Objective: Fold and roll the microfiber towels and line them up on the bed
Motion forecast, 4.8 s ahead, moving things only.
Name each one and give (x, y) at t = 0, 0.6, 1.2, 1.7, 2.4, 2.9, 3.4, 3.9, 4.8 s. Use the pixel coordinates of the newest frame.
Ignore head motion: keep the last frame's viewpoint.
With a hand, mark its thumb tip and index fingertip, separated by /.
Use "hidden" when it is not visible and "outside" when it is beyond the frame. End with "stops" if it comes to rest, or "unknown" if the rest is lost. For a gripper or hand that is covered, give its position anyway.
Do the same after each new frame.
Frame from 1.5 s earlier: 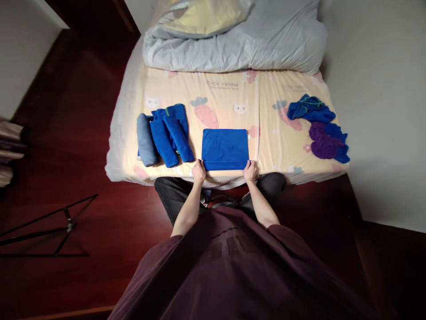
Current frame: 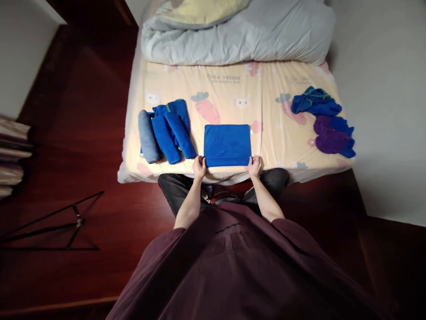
left hand: (204, 159)/(204, 159) (206, 162)/(210, 160) (206, 167)/(211, 158) (206, 161)/(208, 158) (203, 157)/(203, 156) stops

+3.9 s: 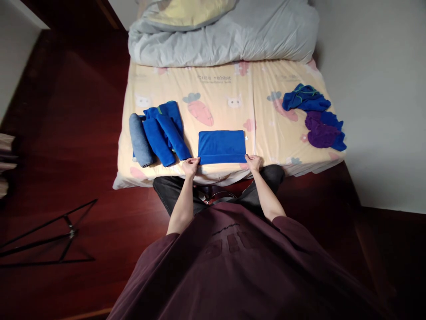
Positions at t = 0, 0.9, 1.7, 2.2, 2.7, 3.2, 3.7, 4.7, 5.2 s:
left hand: (198, 158)/(196, 160) (199, 159)/(200, 158) (200, 163)/(200, 157) (198, 158)/(199, 160) (197, 157)/(196, 164) (198, 158)/(197, 165) (200, 162)/(200, 158) (202, 162)/(211, 154) (201, 160)/(200, 152)
right hand: (246, 154)/(247, 161) (246, 156)/(243, 154) (246, 161)/(243, 154) (245, 156)/(246, 160) (244, 155)/(247, 161) (244, 155)/(249, 162) (244, 157)/(245, 155) (242, 158)/(234, 153) (239, 158)/(237, 154)

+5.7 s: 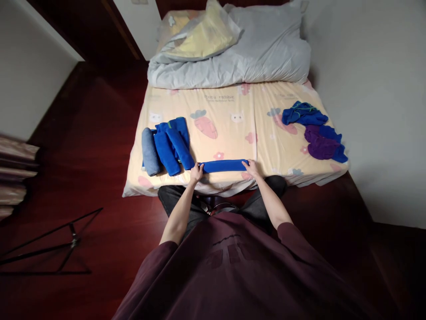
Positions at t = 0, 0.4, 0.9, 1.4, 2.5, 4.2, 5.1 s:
blue microfiber towel: (224, 165) (224, 165) (225, 165) (222, 164) (216, 158) (196, 152) (189, 146)
left hand: (203, 164)/(202, 165) (203, 163)/(202, 164) (223, 170)/(222, 160) (214, 170)/(208, 159) (213, 143)/(212, 141) (203, 146)/(201, 140) (202, 150)/(192, 135)
right hand: (241, 161)/(244, 165) (241, 159)/(244, 165) (228, 164)/(228, 157) (234, 165)/(234, 159) unknown

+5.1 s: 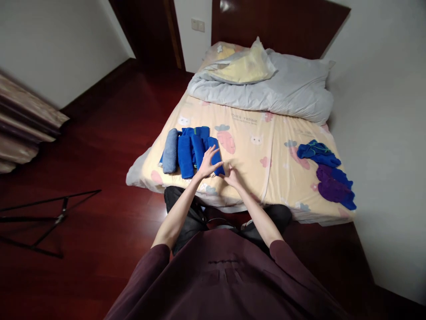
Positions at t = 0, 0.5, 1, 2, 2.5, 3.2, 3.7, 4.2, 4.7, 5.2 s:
purple microfiber towel: (333, 186) (333, 186) (333, 186) (297, 190) (280, 206) (270, 228) (263, 231) (266, 216) (257, 219) (233, 218)
left hand: (225, 163)/(219, 146) (233, 164)/(235, 155) (211, 164)/(215, 154) (237, 200)/(241, 193) (264, 213)/(264, 209) (258, 205)/(257, 205) (262, 220)/(262, 221) (258, 211)/(251, 213) (229, 206)/(223, 203) (168, 200)/(174, 200)

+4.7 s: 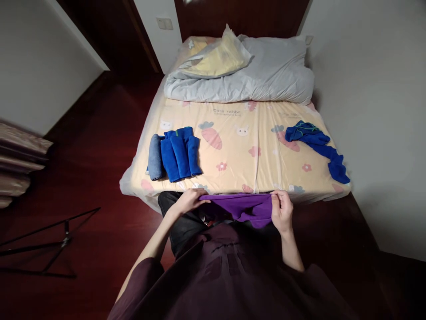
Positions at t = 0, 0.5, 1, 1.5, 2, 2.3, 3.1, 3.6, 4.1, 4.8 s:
purple microfiber towel: (241, 208) (215, 211) (207, 200) (231, 178) (248, 185) (269, 176) (257, 155) (255, 160) stops
left hand: (213, 200)/(209, 199) (140, 207)/(149, 206) (117, 188)/(126, 189) (124, 161)/(133, 162) (155, 163)/(157, 163) (191, 139)/(189, 138) (204, 175)/(207, 176) (203, 183)/(208, 184) (229, 169)/(230, 164) (237, 170)/(236, 162)
right hand: (273, 194)/(270, 195) (268, 218)/(270, 221) (296, 197)/(289, 195) (341, 176)/(337, 173) unknown

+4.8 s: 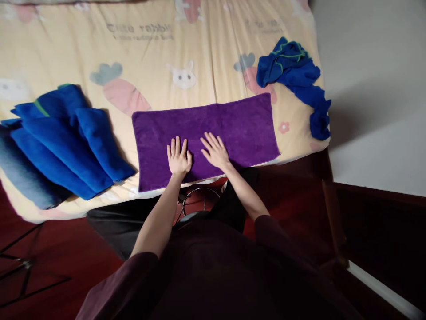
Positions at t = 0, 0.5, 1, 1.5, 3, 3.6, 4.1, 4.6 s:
left hand: (190, 152)/(186, 139) (192, 151)/(187, 139) (227, 137)/(225, 125) (160, 126)/(151, 115) (159, 125)/(149, 113) (139, 113)/(138, 113) (155, 125)/(144, 113) (159, 164)/(148, 153)
right hand: (205, 149)/(202, 137) (262, 138)/(267, 128) (262, 138)/(266, 127) (262, 138)/(266, 127) (209, 125)/(208, 113) (270, 91)/(269, 96) (258, 106)/(260, 96) (267, 140)/(269, 129)

